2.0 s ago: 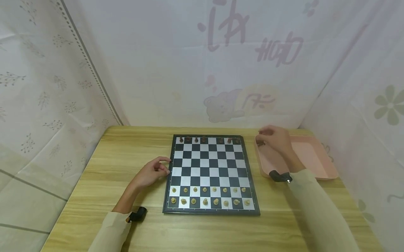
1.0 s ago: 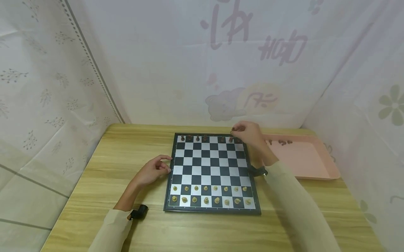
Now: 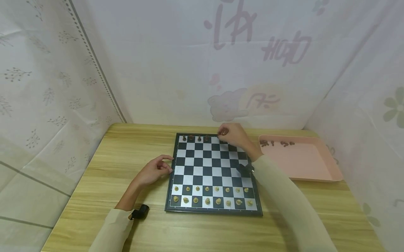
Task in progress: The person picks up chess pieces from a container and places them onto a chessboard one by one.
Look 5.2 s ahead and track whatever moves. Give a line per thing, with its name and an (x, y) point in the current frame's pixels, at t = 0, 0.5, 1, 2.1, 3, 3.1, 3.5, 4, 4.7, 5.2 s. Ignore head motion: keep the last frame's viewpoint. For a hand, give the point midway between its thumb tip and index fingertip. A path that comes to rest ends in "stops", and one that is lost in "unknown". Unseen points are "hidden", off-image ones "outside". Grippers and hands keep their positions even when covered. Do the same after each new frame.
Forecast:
dark brown chess pawn: hidden hidden hidden hidden (263, 143) (263, 143) (263, 144) (262, 142) (256, 138) (234, 136)
right hand: (225, 136) (224, 139) (224, 139) (269, 141) (274, 146) (274, 146) (274, 147) (275, 146) (263, 139) (240, 136)

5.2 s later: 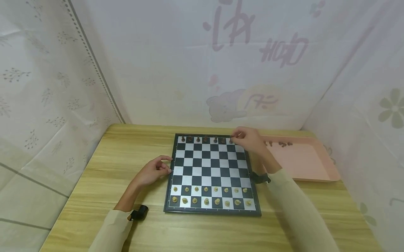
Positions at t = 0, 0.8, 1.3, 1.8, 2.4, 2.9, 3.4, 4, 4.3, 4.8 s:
dark brown chess pawn: (232, 137) (203, 136) (187, 141) (181, 146) stops
right hand: (239, 137) (209, 137) (193, 143) (188, 146) (194, 144) (227, 139) (261, 137) (268, 141) (270, 142) (272, 144)

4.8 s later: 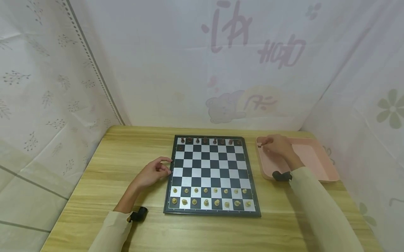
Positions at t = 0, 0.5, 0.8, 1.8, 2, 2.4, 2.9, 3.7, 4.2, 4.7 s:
dark brown chess pawn: (263, 143) (265, 145) (265, 145) (248, 137) (241, 137) (230, 137) (216, 138) (192, 141) (190, 146) (189, 147)
right hand: (272, 145) (273, 149) (275, 148) (255, 136) (249, 137) (238, 138) (223, 138) (199, 142) (196, 146) (196, 147)

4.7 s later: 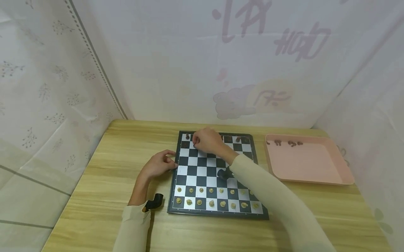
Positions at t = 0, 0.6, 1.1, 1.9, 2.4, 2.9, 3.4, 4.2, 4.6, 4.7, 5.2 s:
dark brown chess pawn: (268, 143) (268, 143) (268, 143) (268, 143) (269, 142) (267, 145) (265, 150) (269, 152) (269, 149) (269, 149) (264, 145)
right hand: (201, 145) (207, 142) (249, 131) (276, 141) (276, 142) (275, 149) (272, 152) (278, 153) (276, 152) (276, 151) (272, 146)

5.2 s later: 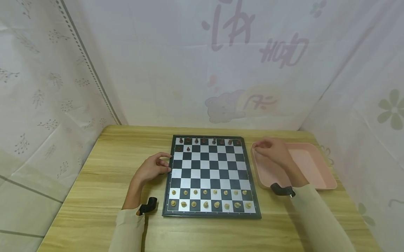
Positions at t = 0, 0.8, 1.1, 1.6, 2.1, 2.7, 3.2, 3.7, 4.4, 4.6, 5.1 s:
dark brown chess pawn: (255, 146) (215, 143) (205, 144) (198, 147) stops
right hand: (263, 147) (223, 144) (212, 146) (206, 148) (204, 149) (222, 141) (260, 142) (271, 149) stops

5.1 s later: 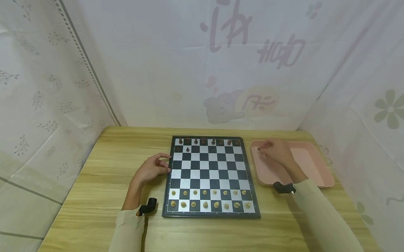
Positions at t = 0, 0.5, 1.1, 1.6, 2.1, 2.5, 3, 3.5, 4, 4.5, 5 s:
dark brown chess pawn: (259, 148) (253, 145) (230, 144) (214, 145) (206, 148) stops
right hand: (268, 149) (260, 145) (239, 144) (221, 146) (213, 149) (212, 149) (220, 146) (251, 141) (273, 146) (274, 148) (276, 151)

